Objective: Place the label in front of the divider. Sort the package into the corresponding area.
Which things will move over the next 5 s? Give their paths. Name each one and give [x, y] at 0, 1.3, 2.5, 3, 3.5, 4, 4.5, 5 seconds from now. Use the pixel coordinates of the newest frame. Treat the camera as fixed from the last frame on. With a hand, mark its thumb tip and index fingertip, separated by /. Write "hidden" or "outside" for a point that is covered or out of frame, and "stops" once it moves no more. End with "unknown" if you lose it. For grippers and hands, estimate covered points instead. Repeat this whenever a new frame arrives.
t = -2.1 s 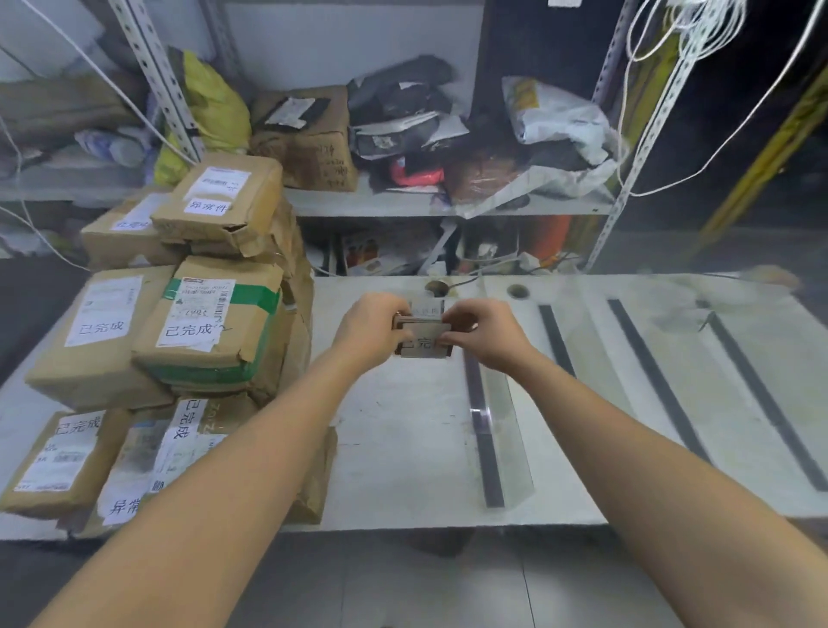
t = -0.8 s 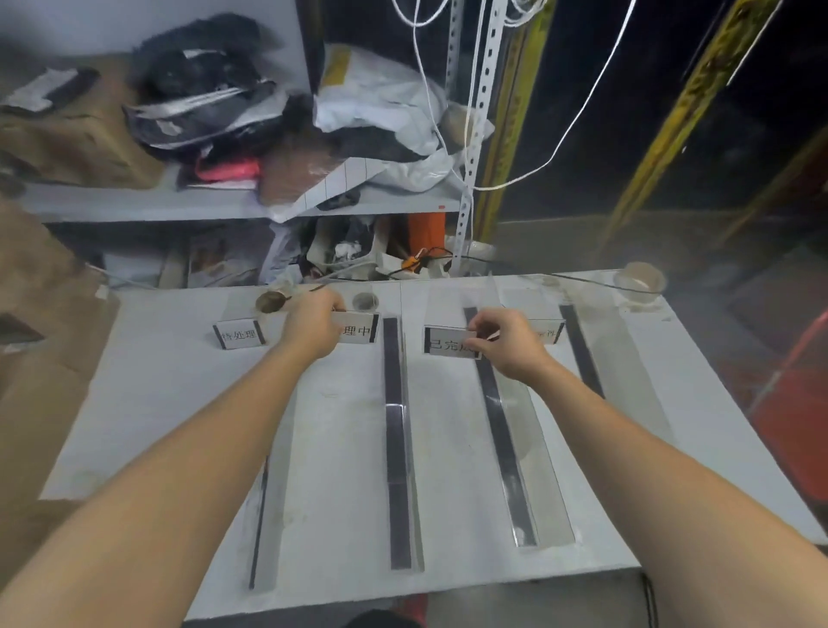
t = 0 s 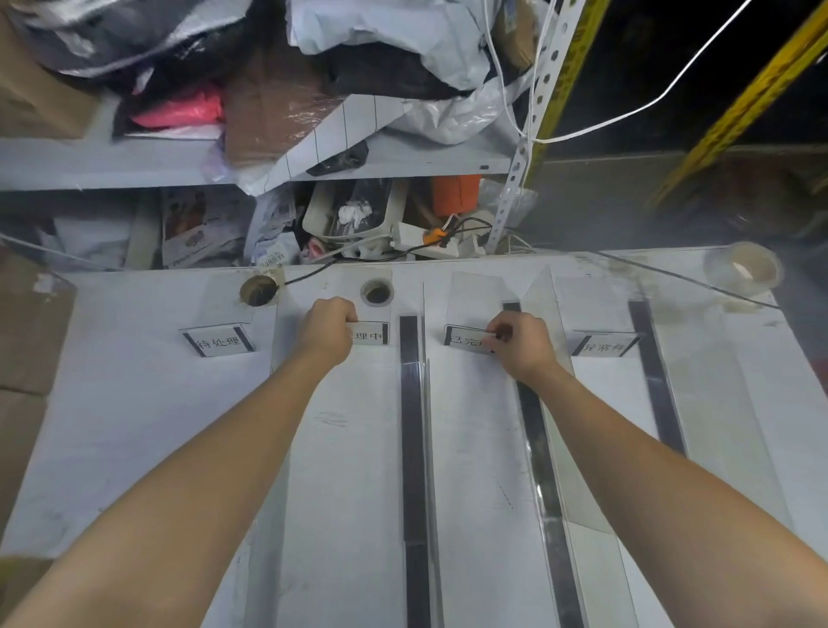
flat cardboard package with torn corner, labeled 异常件: outside outside outside outside outside [85, 479] [727, 565] [722, 479]
left hand: [336, 329]/[350, 330] outside outside outside outside outside outside/[656, 614] [791, 602]/[706, 511]
right hand: [487, 341]/[487, 339] outside/[154, 569] outside outside outside outside/[186, 578] outside outside/[820, 589]

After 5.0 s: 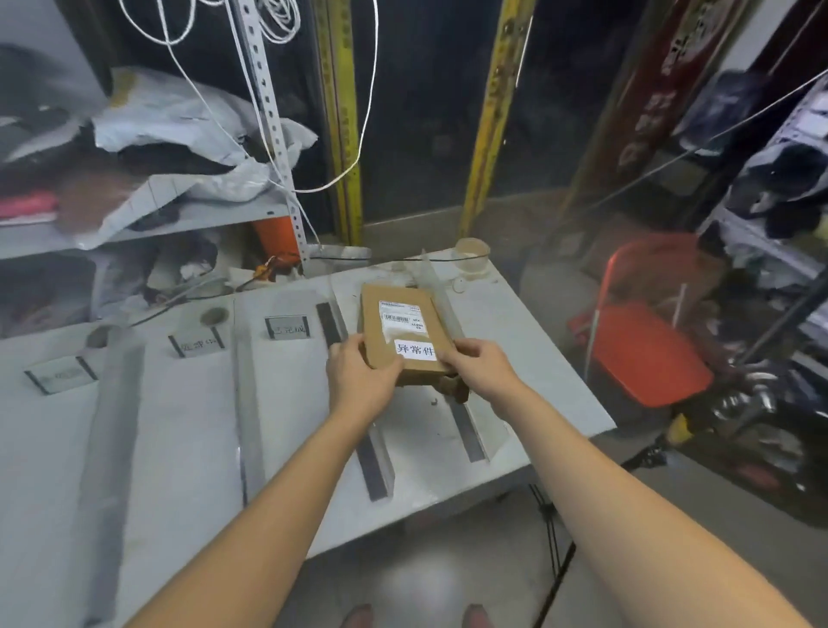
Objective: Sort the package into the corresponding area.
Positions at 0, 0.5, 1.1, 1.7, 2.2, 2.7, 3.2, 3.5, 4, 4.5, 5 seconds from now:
flat cardboard package with torn corner, labeled 异常件: [405, 333] [409, 342] [400, 349] [402, 358] stops
left hand: [403, 355]/[373, 336] [417, 365]/[409, 353] [404, 370]/[387, 362] [404, 348]/[386, 324] [394, 357]/[370, 341] [390, 383]/[358, 354] [277, 405]/[229, 368] outside outside outside outside
right hand: [443, 356]/[436, 358] [446, 353]/[442, 354] [432, 355]/[436, 352] [428, 345]/[430, 327] [481, 376]/[475, 354] [497, 373]/[487, 353] [404, 367]/[397, 346] [165, 434]/[164, 389] outside outside outside

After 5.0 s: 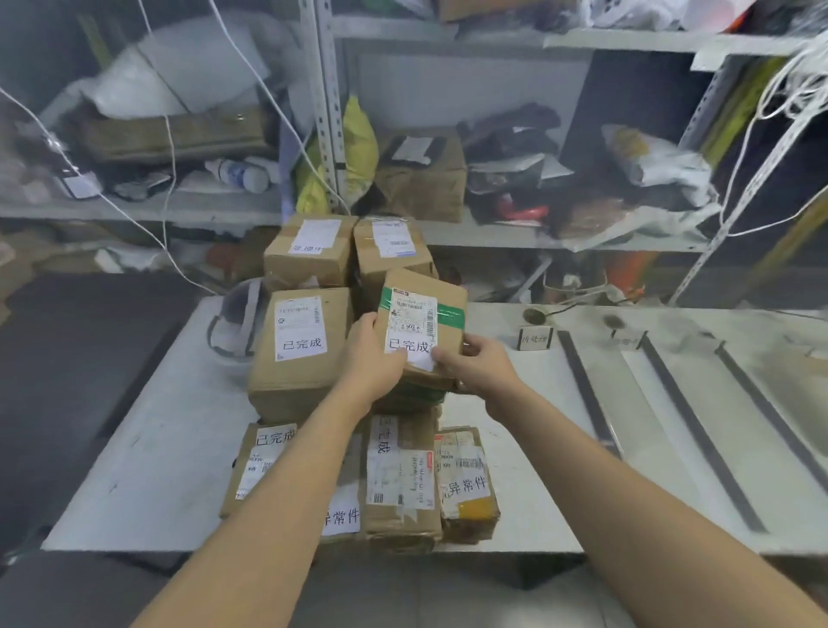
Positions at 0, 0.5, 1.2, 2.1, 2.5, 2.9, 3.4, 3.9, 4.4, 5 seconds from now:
cardboard box with green tape: [420, 324] [578, 320] outside [762, 384] [751, 393] [755, 408] stops
left hand: [400, 348]/[383, 314] [583, 338]/[556, 289] outside [806, 398]/[783, 377] [802, 400]/[780, 380] [802, 349]/[762, 324] [725, 398]/[687, 363] [520, 428]/[483, 400] [314, 376]/[284, 344] [293, 366]/[268, 345]
right hand: [432, 352]/[440, 340] [610, 349]/[616, 335] outside outside/[816, 382] [820, 403]/[805, 387] outside [796, 389]/[762, 348] [625, 399]/[602, 352] [420, 353]/[411, 317] [310, 370]/[330, 345]

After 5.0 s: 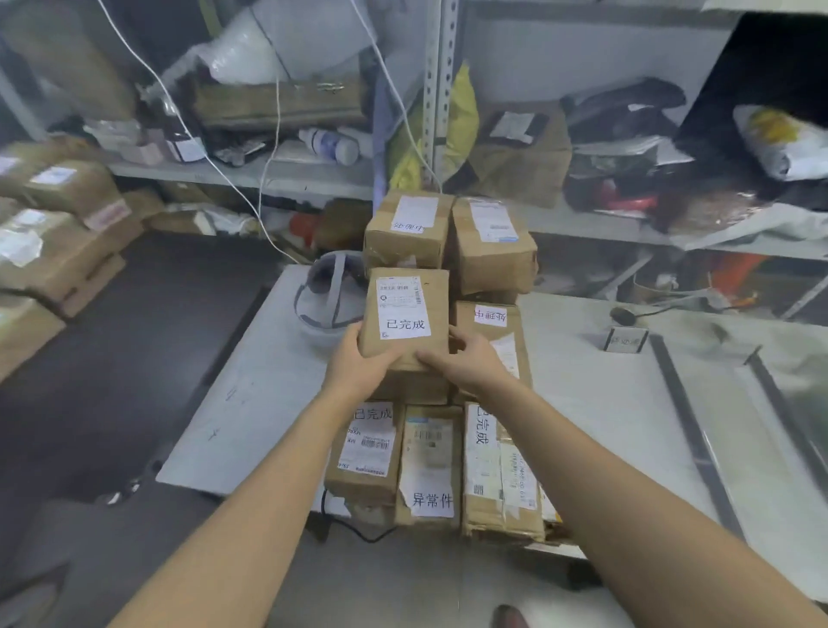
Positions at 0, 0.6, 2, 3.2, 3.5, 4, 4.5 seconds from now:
plain cardboard box labeled 已完成: [406, 324] [422, 310] outside outside stops
left hand: [400, 346]/[373, 322] [417, 333]/[386, 302] outside outside outside/[817, 362] [614, 353]/[577, 302] [435, 276]/[396, 245]
right hand: [418, 352]/[434, 328] [433, 341]/[445, 314] outside outside outside [699, 342]/[681, 302] [515, 254]/[508, 230]

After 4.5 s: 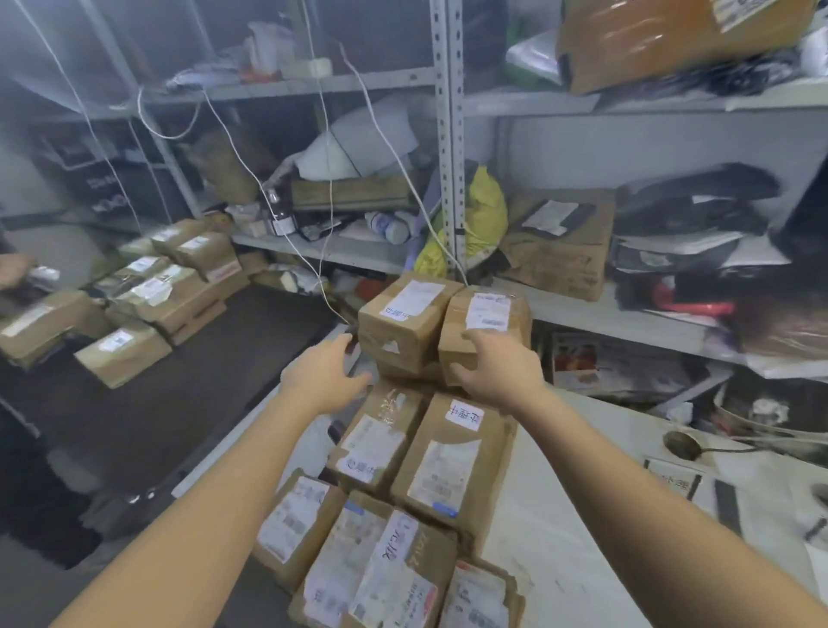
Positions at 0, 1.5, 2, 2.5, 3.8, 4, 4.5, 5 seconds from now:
cardboard box labeled 处理中: [408, 319] [377, 278] [663, 449] outside outside stops
left hand: [372, 370]/[350, 335] [335, 301]/[329, 268] [635, 555]/[588, 442] outside outside outside [674, 594]/[609, 494] [454, 452]/[425, 388]
right hand: [453, 362]/[462, 334] [353, 309]/[386, 293] [705, 607]/[742, 549] outside outside outside [803, 626]/[795, 554] [573, 477]/[585, 425]

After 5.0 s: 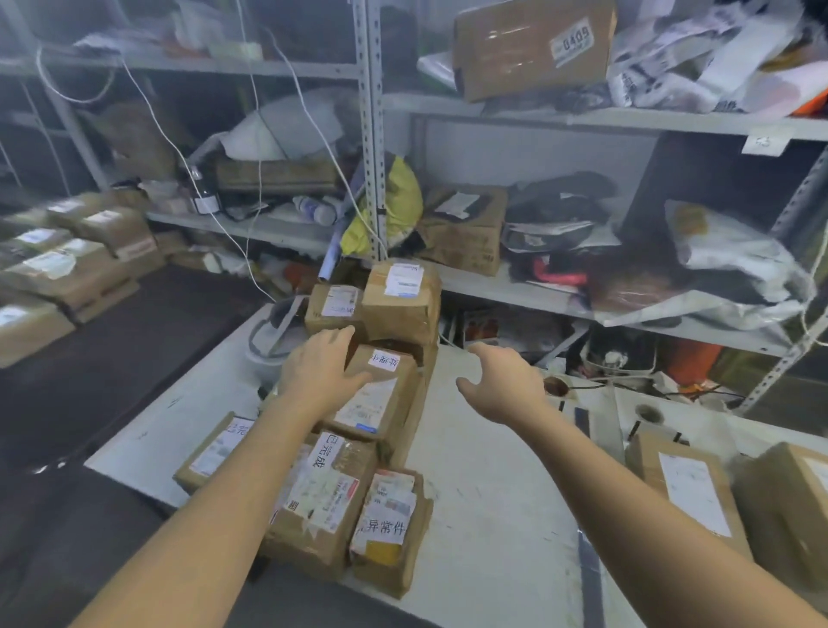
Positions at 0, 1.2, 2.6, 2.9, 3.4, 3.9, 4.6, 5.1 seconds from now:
worn taped box with blue-marked label: [401, 297] [404, 289] outside outside outside outside outside outside
left hand: [372, 364]/[349, 318] [381, 297]/[376, 275] outside outside outside outside outside [741, 517]/[686, 449]
right hand: [459, 372]/[469, 340] [400, 294]/[410, 291] outside outside outside outside outside outside/[812, 458]

